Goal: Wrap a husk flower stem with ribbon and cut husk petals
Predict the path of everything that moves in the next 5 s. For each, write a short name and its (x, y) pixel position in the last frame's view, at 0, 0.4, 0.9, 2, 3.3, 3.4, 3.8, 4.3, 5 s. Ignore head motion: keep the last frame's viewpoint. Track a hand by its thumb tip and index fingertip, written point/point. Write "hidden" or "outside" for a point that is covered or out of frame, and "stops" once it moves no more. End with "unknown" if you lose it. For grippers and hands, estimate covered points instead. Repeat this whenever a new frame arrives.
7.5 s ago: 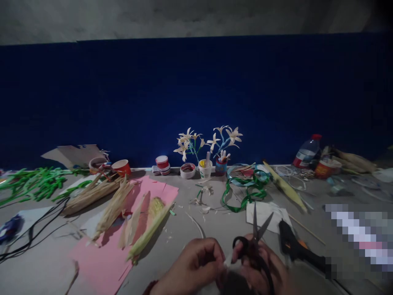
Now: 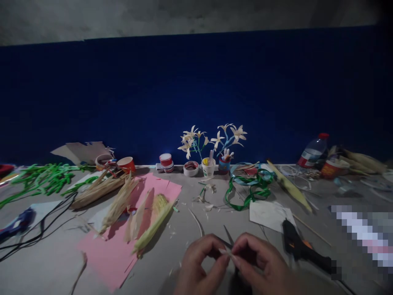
left hand: (227, 257)/(224, 263) (223, 255)/(224, 262) (208, 251)/(216, 253) (212, 251)/(219, 258) (222, 252)/(234, 263) (220, 252)/(233, 264) (213, 255)/(223, 263) (213, 255)/(223, 266) (210, 252)/(222, 258)
right hand: (234, 256)/(236, 261) (236, 258)/(237, 267) (238, 261)/(239, 270) (243, 262)/(242, 270) (246, 261)/(242, 270) (243, 261)/(240, 271) (253, 244)/(252, 251) (247, 249)/(248, 261) (247, 243)/(245, 256)

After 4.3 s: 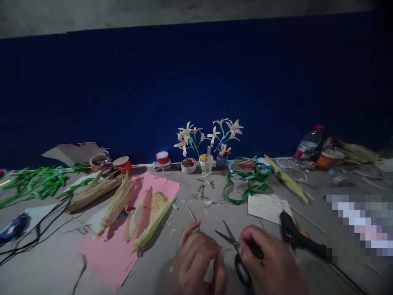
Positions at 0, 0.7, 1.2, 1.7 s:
small pale husk petal: hidden (230, 244) (226, 248) (227, 255)
left hand: (212, 250)/(222, 260) (209, 248)/(221, 253) (218, 258)/(223, 253) (231, 258)/(226, 261)

